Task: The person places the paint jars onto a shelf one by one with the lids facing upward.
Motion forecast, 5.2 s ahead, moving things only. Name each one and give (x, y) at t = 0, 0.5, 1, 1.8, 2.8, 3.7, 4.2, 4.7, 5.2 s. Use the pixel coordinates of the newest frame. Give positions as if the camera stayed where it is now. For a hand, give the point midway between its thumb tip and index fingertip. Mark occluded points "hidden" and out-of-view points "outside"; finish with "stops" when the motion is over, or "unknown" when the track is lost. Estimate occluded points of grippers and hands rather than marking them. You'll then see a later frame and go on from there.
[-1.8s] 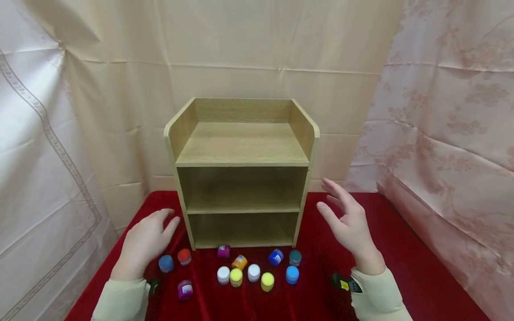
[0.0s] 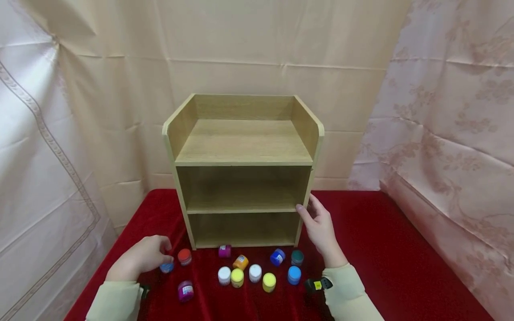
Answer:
light blue paint jar: (166, 266) (166, 266) (167, 263) (166, 254) (182, 238) (202, 179) (203, 151) (205, 140) (207, 141)
left hand: (172, 257) (171, 261) (172, 263) (173, 255) (189, 239) (209, 180) (209, 149) (203, 138) (201, 138)

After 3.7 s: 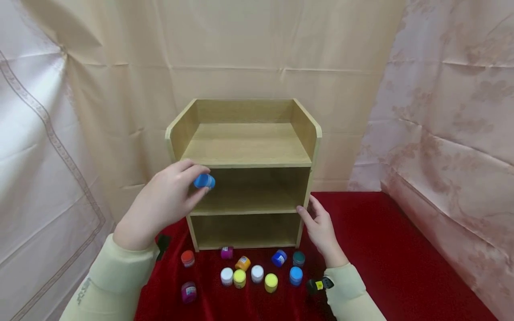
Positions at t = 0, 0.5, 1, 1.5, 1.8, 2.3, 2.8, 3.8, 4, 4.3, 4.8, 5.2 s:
light blue paint jar: (204, 181) (204, 153) (207, 143) (208, 145) hidden hidden hidden (204, 143) stops
left hand: (210, 182) (210, 152) (204, 142) (203, 142) (201, 142) (201, 141) (221, 137) (193, 208) (192, 212) (189, 224) (185, 243) (186, 253)

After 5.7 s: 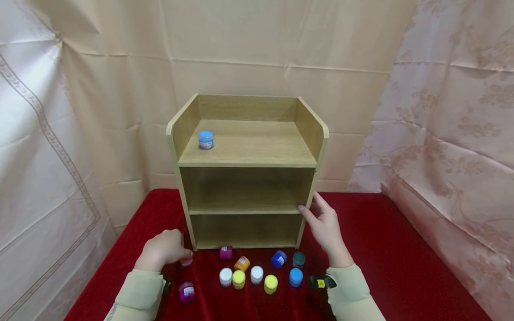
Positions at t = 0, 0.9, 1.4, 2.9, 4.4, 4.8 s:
red paint jar: (186, 259) (185, 258) (184, 259) (188, 255) (228, 233) (248, 208)
left hand: (187, 256) (187, 257) (189, 253) (193, 255) (231, 233) (249, 208)

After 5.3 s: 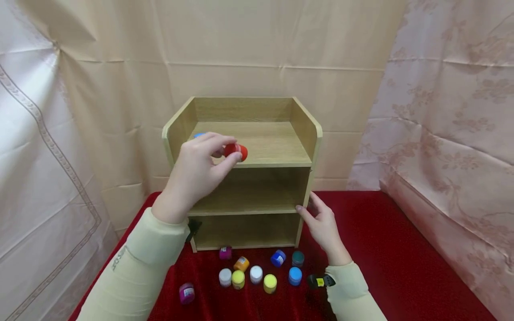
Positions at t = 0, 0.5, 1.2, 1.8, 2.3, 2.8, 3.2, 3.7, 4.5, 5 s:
red paint jar: (235, 152) (225, 130) (229, 134) (235, 142) (236, 143) (234, 141) stops
left hand: (240, 150) (230, 129) (231, 135) (235, 141) (236, 137) (236, 133) (234, 146) (236, 179) (220, 225) (209, 257)

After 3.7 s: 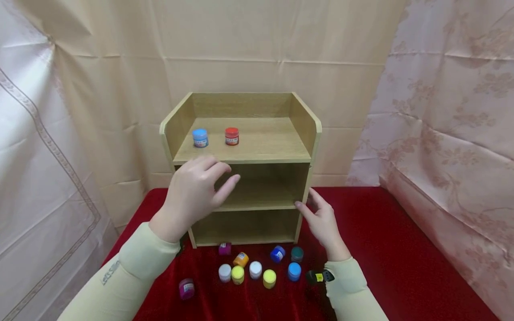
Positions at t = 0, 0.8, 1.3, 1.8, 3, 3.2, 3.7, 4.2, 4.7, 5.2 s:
purple paint jar: (186, 288) (186, 288) (186, 288) (186, 288) (189, 281) (192, 269) (197, 258) (198, 259) stops
left hand: (234, 176) (219, 222) (209, 253) (197, 272) (198, 270) (202, 260) (206, 250) (208, 256) stops

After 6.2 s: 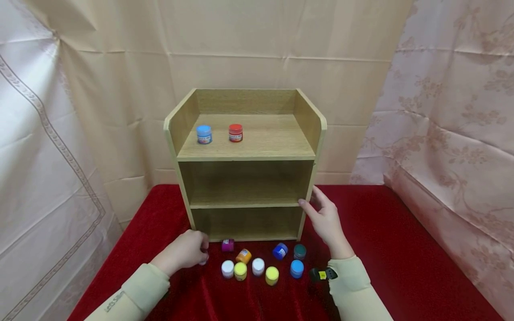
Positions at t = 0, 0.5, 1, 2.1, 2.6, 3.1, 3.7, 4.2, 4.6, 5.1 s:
purple paint jar: (202, 259) (202, 259) hidden (222, 239) (239, 228) (253, 199) (266, 154) (261, 125) (264, 121) (267, 131)
left hand: (206, 255) (208, 254) (208, 255) (229, 240) (245, 227) (257, 200) (270, 156) (266, 126) (269, 122) (270, 128)

